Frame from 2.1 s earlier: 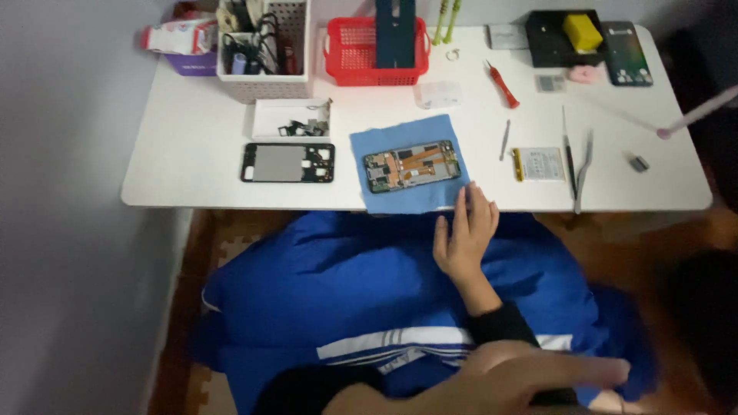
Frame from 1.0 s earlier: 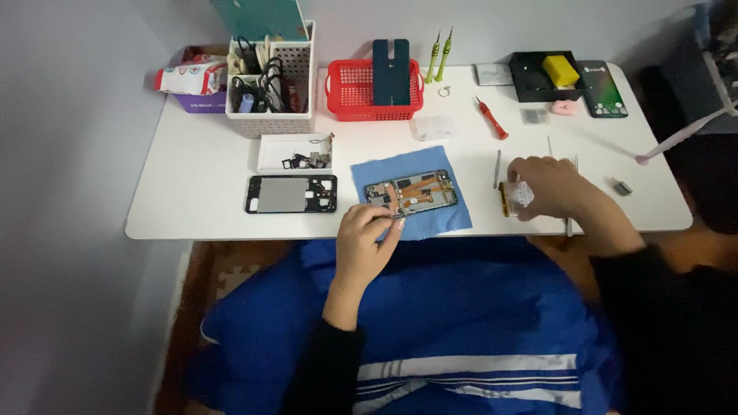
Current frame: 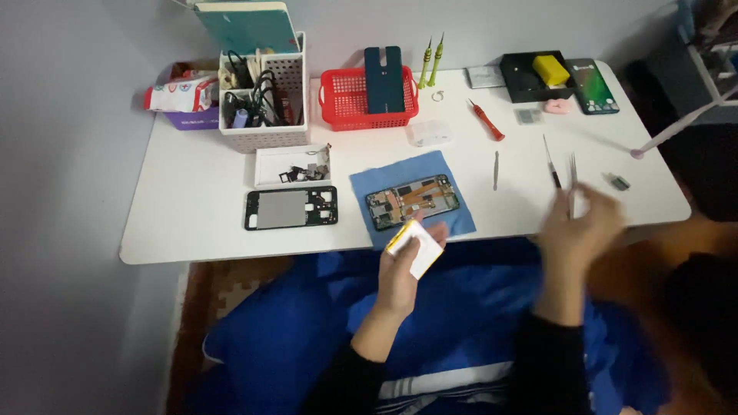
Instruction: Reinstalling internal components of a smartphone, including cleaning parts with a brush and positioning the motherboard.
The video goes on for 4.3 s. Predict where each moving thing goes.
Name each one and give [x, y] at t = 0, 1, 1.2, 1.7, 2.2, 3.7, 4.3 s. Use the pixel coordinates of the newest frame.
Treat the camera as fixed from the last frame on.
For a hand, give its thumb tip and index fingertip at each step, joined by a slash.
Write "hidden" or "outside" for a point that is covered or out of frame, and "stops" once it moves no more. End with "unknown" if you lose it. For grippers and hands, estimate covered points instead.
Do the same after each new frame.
white phone battery with yellow edges: [415, 248] [423, 255] [407, 251] [386, 245] [389, 247] [369, 237] [390, 240]
pale pink toothbrush: [687, 120] [706, 101] [461, 245] [413, 277] [414, 272] [409, 299] [456, 288]
left hand: [416, 238]/[421, 213] [382, 230]/[440, 220] [361, 232]/[423, 213] [335, 238]/[396, 206] [341, 236]/[401, 206] [322, 229]/[374, 197] [385, 225]/[394, 214]
right hand: [562, 192]/[574, 187] [673, 133]/[662, 127] [486, 266]/[490, 228] [428, 291]/[420, 272] [431, 287]/[426, 266] [435, 316]/[425, 298] [463, 304]/[463, 288]

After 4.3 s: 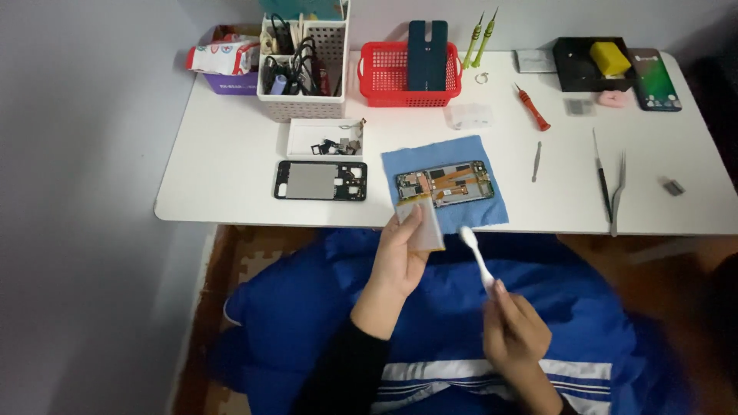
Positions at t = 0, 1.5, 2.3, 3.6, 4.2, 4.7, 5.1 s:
white phone battery with yellow edges: [422, 224] [430, 227] [434, 239] [434, 241] [432, 236] stops
pale pink toothbrush: [488, 280] [458, 244] [498, 275] [489, 276] [482, 283] stops
left hand: [417, 210]/[426, 199] [396, 212]/[435, 198] [445, 266]/[442, 213] [447, 266]/[441, 214] [445, 262]/[437, 211] stops
right hand: [489, 299]/[491, 282] [464, 272]/[462, 249] [512, 297]/[512, 275] [503, 298]/[502, 275] [499, 303]/[496, 281] stops

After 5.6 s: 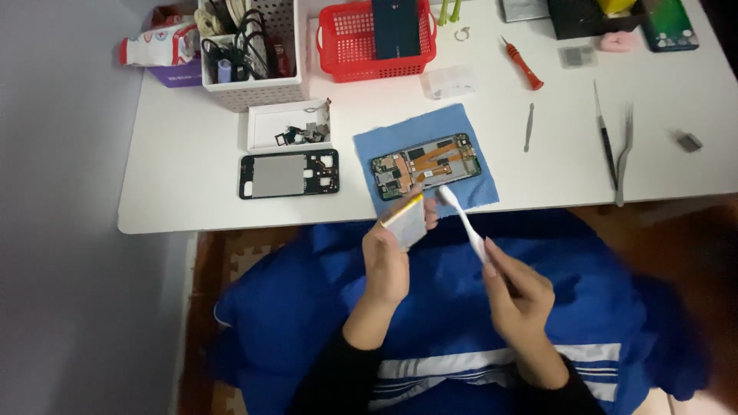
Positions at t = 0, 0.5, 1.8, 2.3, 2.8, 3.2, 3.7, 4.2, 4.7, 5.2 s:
pale pink toothbrush: [476, 241] [446, 243] [463, 273] [472, 267] [450, 252] [458, 230] [461, 239] [463, 247] [455, 263] [614, 217]
left hand: [376, 232]/[416, 192] [364, 207]/[418, 183] [379, 203]/[421, 184] [381, 203]/[420, 186] [379, 207]/[420, 186] [385, 206]/[421, 180] [381, 208]/[420, 183] stops
right hand: [486, 266]/[487, 245] [461, 267]/[453, 247] [483, 296]/[473, 274] [486, 288]/[480, 270] [466, 280]/[460, 258] [465, 264]/[459, 241] [473, 267]/[469, 244] [473, 274]/[470, 248] [464, 286]/[462, 260] [576, 225]/[580, 215]

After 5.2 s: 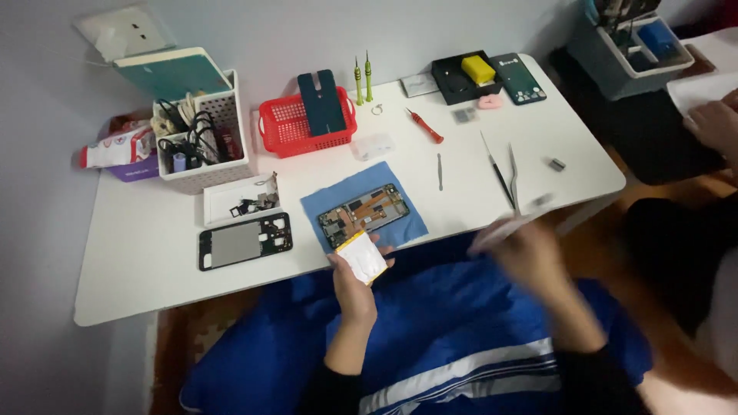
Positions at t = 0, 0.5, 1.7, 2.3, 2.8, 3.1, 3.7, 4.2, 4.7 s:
white phone battery with yellow edges: [362, 257] [363, 259] [382, 218] [374, 206] stops
pale pink toothbrush: [507, 228] [593, 113] [551, 124] stops
left hand: [328, 257]/[362, 234] [331, 254]/[362, 228] [353, 251]/[310, 223] [347, 237]/[338, 228] stops
right hand: [484, 239]/[486, 231] [571, 128]/[578, 122] [393, 203]/[390, 198] [372, 186]/[369, 183] stops

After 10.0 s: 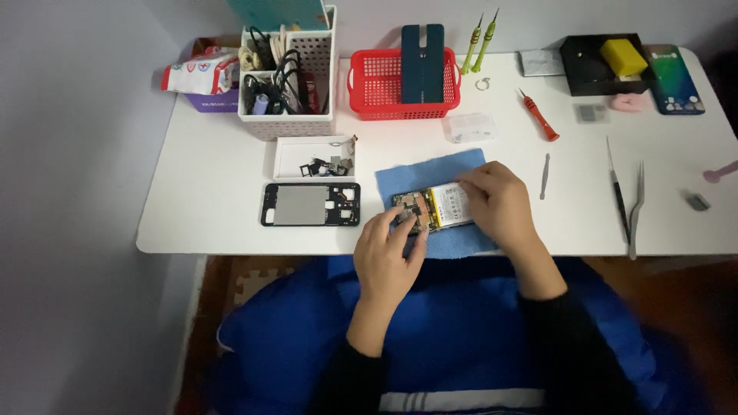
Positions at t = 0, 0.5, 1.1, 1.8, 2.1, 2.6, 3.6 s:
right hand: [467, 181]/[458, 176] [449, 199]/[442, 194] [438, 212]/[432, 195] [423, 215]/[424, 199] [438, 208]/[430, 193] [422, 216]/[424, 196] [440, 222]/[435, 202]

